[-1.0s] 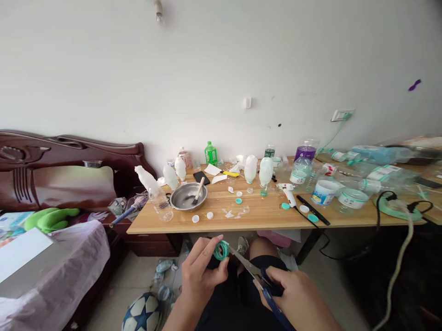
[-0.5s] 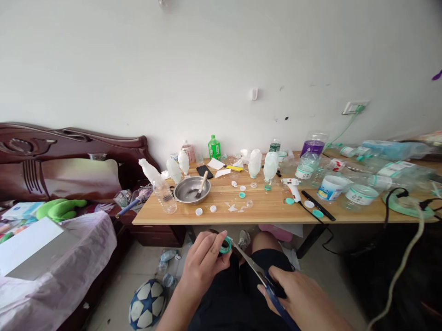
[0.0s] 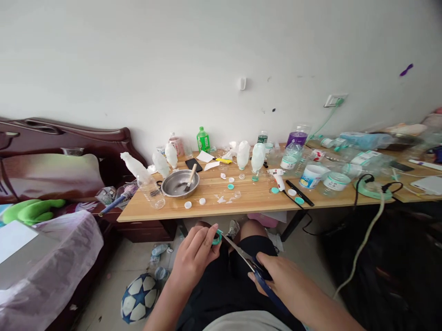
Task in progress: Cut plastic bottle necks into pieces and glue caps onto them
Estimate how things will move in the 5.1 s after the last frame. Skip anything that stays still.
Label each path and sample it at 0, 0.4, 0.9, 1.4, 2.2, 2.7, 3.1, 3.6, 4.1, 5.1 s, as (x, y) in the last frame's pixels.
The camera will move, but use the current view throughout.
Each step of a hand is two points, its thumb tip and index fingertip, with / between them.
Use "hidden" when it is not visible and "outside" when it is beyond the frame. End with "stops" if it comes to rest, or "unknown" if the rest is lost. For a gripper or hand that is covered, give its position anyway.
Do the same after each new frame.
blue-handled scissors: (254, 267) (258, 263) (260, 265) (260, 274) (256, 262) (258, 259) (260, 255) (268, 259) (315, 265) (259, 191)
green cut bottle neck: (218, 237) (221, 236) (225, 234) (230, 240) (223, 237) (222, 235) (222, 235) (224, 248) (227, 255) (215, 214)
left hand: (215, 241)/(221, 225) (215, 242)/(224, 228) (228, 243)/(226, 228) (228, 242)/(227, 228) (227, 236)/(229, 229) (225, 240)/(223, 221) (227, 240)/(223, 222) (233, 251)/(227, 230) (233, 263)/(226, 250) (211, 213)/(215, 210)
right hand: (256, 274)/(266, 281) (263, 274)/(275, 279) (262, 275)/(271, 282) (263, 279)/(271, 287) (270, 272)/(267, 271) (272, 270)/(271, 272) (268, 260)/(272, 269) (280, 266)/(281, 270) (303, 267)/(311, 270) (263, 192)/(266, 195)

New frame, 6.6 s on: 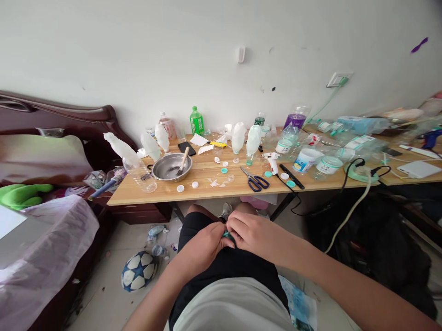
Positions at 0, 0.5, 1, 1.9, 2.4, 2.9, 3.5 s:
green cut bottle neck: (227, 234) (242, 257) (231, 235) (197, 219) (199, 216) hidden hidden
left hand: (230, 238)/(229, 246) (245, 271)/(244, 268) (232, 239)/(239, 230) (200, 220)/(201, 215) (201, 215)/(206, 218) unknown
right hand: (233, 230)/(233, 235) (253, 250)/(249, 256) (250, 242)/(246, 241) unknown

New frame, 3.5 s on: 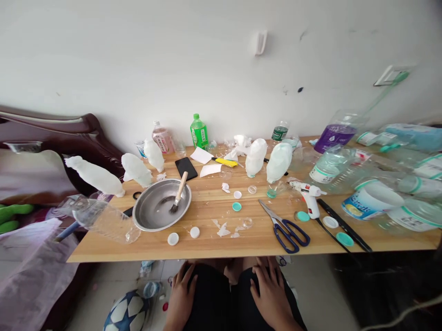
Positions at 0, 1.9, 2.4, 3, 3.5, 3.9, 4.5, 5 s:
white tissue: (210, 169) hidden (167, 263) (217, 291) outside outside outside outside

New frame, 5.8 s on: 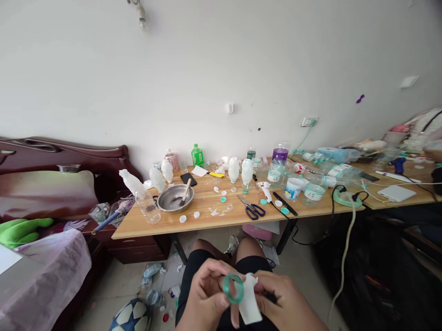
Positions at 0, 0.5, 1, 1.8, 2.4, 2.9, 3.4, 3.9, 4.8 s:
blue-handled scissors: (251, 209) (251, 209) (251, 209) (251, 209) (247, 205) (251, 221) (247, 278) (244, 285) (253, 264)
green cut bottle neck: (233, 289) (253, 316) (224, 271) (211, 272) (213, 246) (201, 242) (213, 250) (220, 258) (228, 256)
white tissue: (249, 300) (258, 304) (304, 303) (281, 267) stops
left hand: (227, 301)/(229, 275) outside/(249, 323) (215, 271)/(221, 265) (207, 265)/(215, 272) (210, 246)/(214, 235) (197, 243)/(200, 232) (215, 258)/(209, 245) (223, 267)/(215, 257) (222, 256)/(227, 245)
right hand: (244, 294)/(251, 308) (252, 297)/(255, 319) (274, 282)/(274, 293) (256, 303)/(249, 283) (248, 209)/(252, 205) (254, 228)/(255, 222) (242, 291)/(246, 285) (241, 296)/(254, 300) (261, 283)/(252, 266)

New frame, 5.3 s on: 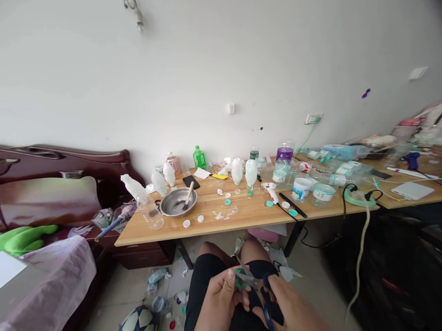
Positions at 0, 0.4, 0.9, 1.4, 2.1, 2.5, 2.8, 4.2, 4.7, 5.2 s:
blue-handled scissors: (261, 288) (258, 291) (268, 290) (261, 303) (264, 217) (251, 208) (254, 206) (256, 210) (266, 210) (276, 230)
green cut bottle neck: (240, 279) (242, 285) (241, 279) (239, 273) (207, 258) (216, 222) (225, 208) stops
clear cut bottle body: (151, 214) (151, 214) (151, 214) (151, 214) (151, 214) (151, 214) (151, 214) (177, 230) (204, 219) (227, 216)
left hand: (236, 271)/(248, 274) (236, 272)/(244, 299) (236, 269)/(245, 278) (244, 280)/(240, 262) (205, 255)/(205, 254) (219, 221)/(221, 220) (227, 211)/(226, 205) (171, 224)/(169, 208) (206, 230)/(200, 206) (225, 228)/(227, 209)
right hand: (265, 308)/(261, 292) (265, 305)/(264, 280) (269, 298)/(275, 303) (259, 314)/(267, 311) (270, 224)/(270, 220) (257, 210)/(257, 207) (254, 249)/(246, 243) (255, 209)/(259, 208) (270, 217)/(271, 216) (277, 235)/(281, 238)

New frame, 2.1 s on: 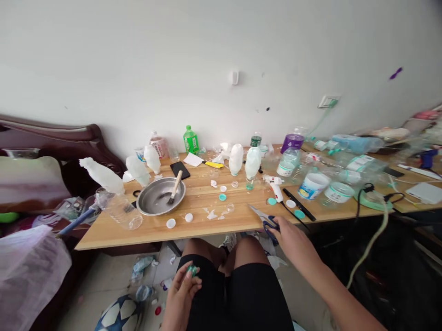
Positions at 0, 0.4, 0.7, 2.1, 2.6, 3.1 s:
blue-handled scissors: (266, 221) (251, 207) (255, 206) (255, 209) (268, 211) (281, 239)
green cut bottle neck: (193, 271) (208, 227) (219, 207) stops
clear cut bottle body: (122, 211) (122, 211) (122, 211) (146, 253) (191, 230) (221, 219)
left hand: (191, 270)/(192, 263) (212, 226)/(213, 224) (222, 211)/(221, 203) (127, 259)/(135, 220) (192, 252)/(185, 214) (218, 236)/(222, 212)
right hand: (273, 229)/(273, 224) (257, 211)/(258, 206) (251, 258)/(242, 250) (255, 208)/(259, 207) (273, 220)/(273, 219) (282, 247)/(286, 249)

